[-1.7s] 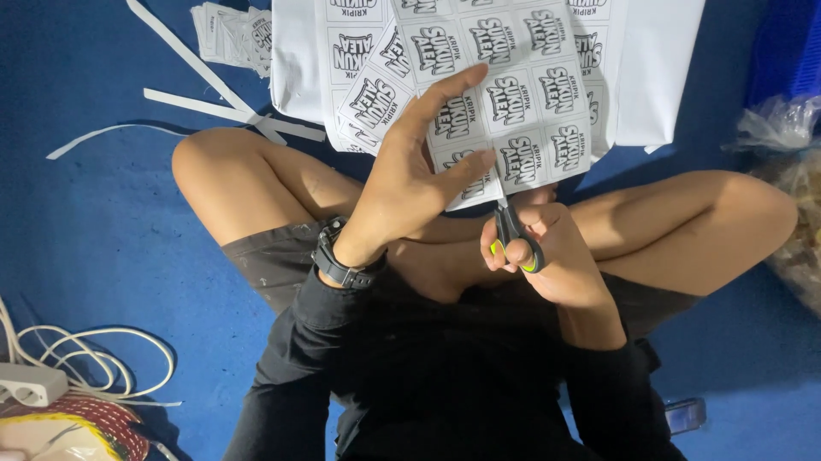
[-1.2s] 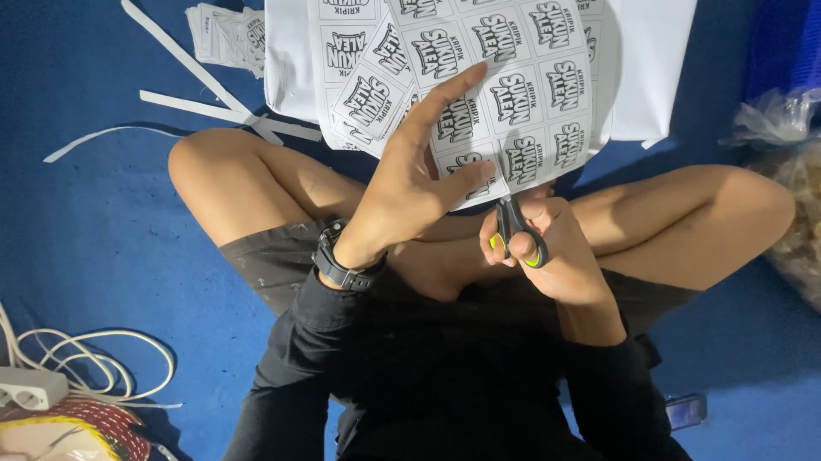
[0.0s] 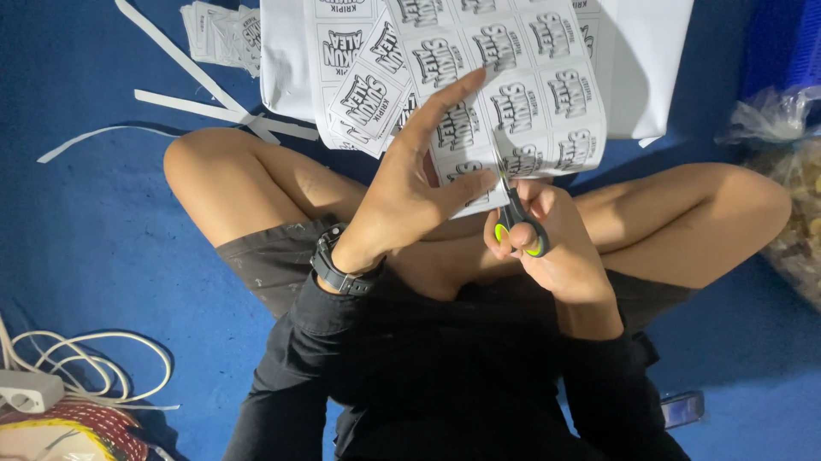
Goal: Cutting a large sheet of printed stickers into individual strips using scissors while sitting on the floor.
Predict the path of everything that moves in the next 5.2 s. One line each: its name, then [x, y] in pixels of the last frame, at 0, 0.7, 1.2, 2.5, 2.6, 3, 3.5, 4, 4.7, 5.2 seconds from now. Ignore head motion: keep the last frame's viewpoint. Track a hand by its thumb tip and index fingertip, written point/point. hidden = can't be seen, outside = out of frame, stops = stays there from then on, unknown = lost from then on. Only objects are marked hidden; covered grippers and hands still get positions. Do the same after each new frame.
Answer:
black and lime scissors: [511, 196] [514, 192] [517, 184] [510, 194] [510, 191] [510, 185] [512, 193] [511, 196] [512, 178] [511, 158]
printed sticker sheet: [505, 92] [505, 91] [508, 88] [508, 91] [508, 94] [511, 98] [509, 95] [513, 99] stops
left hand: [487, 185]/[477, 82] [494, 199]/[488, 92] [495, 206]/[494, 97] [492, 185]/[480, 75] [493, 186]/[481, 74] [500, 194]/[484, 79] [494, 181]/[465, 63] [501, 171]/[471, 60] [511, 199]/[487, 87] [517, 212]/[486, 87]
right hand: [506, 239]/[504, 216] [526, 226]/[496, 210] [538, 211]/[500, 216] [521, 238]/[505, 212] [525, 236]/[495, 204] [525, 228]/[490, 195] [528, 236]/[490, 199] [522, 242]/[494, 208] [523, 225]/[490, 183] [516, 206]/[493, 166]

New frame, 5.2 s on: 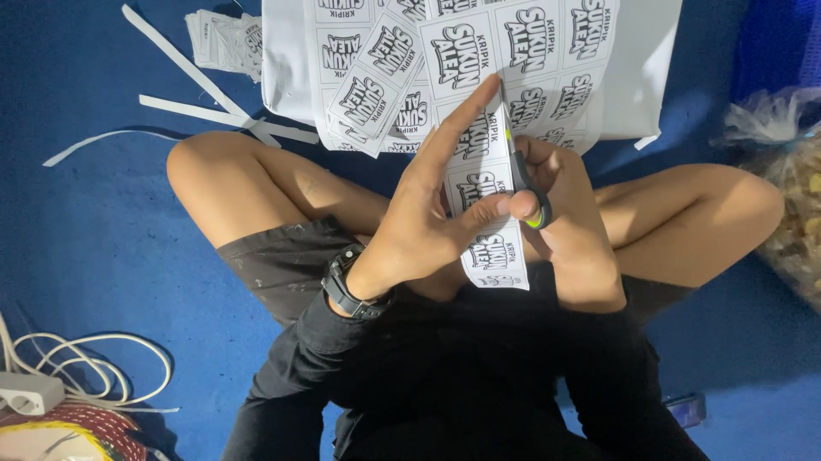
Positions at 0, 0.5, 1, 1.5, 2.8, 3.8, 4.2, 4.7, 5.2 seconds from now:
black and lime scissors: [516, 159] [511, 170] [512, 147] [514, 121] [530, 87] [556, 98] [652, 231] [520, 228] [507, 235]
printed sticker sheet: [523, 100] [526, 94] [532, 89] [550, 78] [525, 87] [525, 114] [623, 68] [478, 67] [479, 86]
printed sticker strip: hidden [467, 141] [470, 140] [474, 147] hidden [409, 83] stops
left hand: [521, 213]/[491, 88] [496, 153]/[476, 47] [504, 157]/[479, 49] [511, 166]/[487, 53] unknown
right hand: [520, 208]/[497, 167] [525, 219]/[506, 181] [530, 197]/[507, 163] [527, 171]/[503, 140] [551, 103]/[504, 76] [556, 147]/[555, 152] [624, 298]/[588, 250] [517, 275]/[502, 250] [515, 283]/[487, 274]

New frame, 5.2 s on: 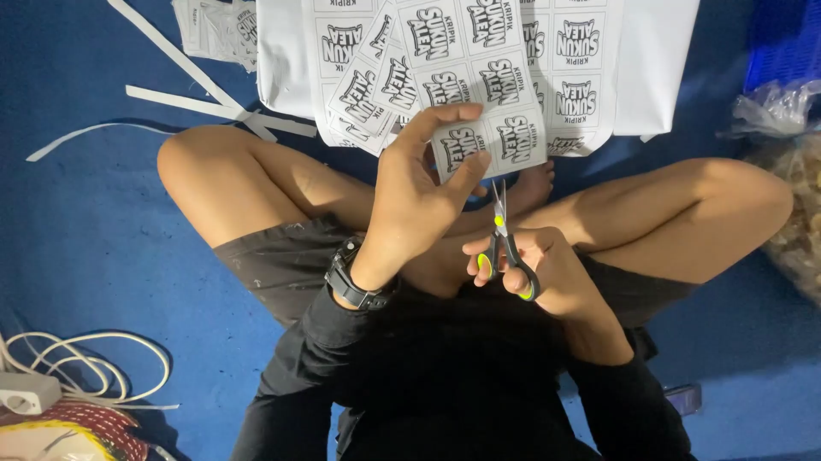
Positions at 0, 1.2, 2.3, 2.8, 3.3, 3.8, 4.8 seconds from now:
black and lime scissors: [502, 236] [499, 220] [503, 221] [504, 214] [502, 209] [504, 212] [515, 238]
printed sticker sheet: [472, 79] [475, 85] [481, 88] [482, 91] [484, 97] [489, 102] [493, 104]
left hand: [476, 159]/[477, 112] [482, 169]/[470, 97] [483, 181]/[472, 87] [487, 186]/[472, 87] [492, 199]/[478, 97] [498, 183]/[467, 77] [496, 176]/[468, 69]
right hand: [510, 286]/[482, 275] [496, 266]/[479, 247] [497, 269]/[490, 257] [504, 256]/[491, 255] [486, 243]/[490, 229] [501, 258]/[484, 194] [498, 256]/[488, 208]

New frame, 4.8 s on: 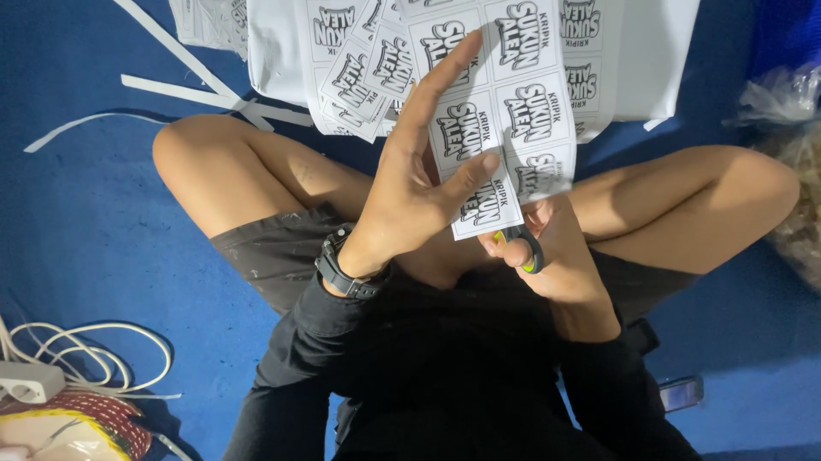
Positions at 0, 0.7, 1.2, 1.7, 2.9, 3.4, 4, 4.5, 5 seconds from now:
black and lime scissors: [516, 230] [519, 190] [520, 177] [520, 207] [518, 186] [521, 175] [523, 159] [533, 143] [535, 124]
printed sticker sheet: [495, 92] [498, 101] [504, 103] [502, 110] [509, 121] [514, 124] [515, 126] [523, 128] [527, 129]
left hand: [497, 167]/[468, 56] [504, 187]/[480, 76] [513, 207]/[492, 94] [494, 153]/[486, 60] [513, 191]/[490, 68] [520, 210]/[500, 87] [523, 223]/[500, 97] [525, 237]/[513, 115] [517, 238]/[514, 126]
right hand: [498, 249]/[489, 200] [527, 246]/[503, 169] [535, 230]/[513, 142] [519, 254]/[514, 142] [529, 234]/[502, 175] [524, 218]/[501, 142] [523, 210]/[511, 125] [538, 200]/[526, 112] [546, 182]/[529, 100]

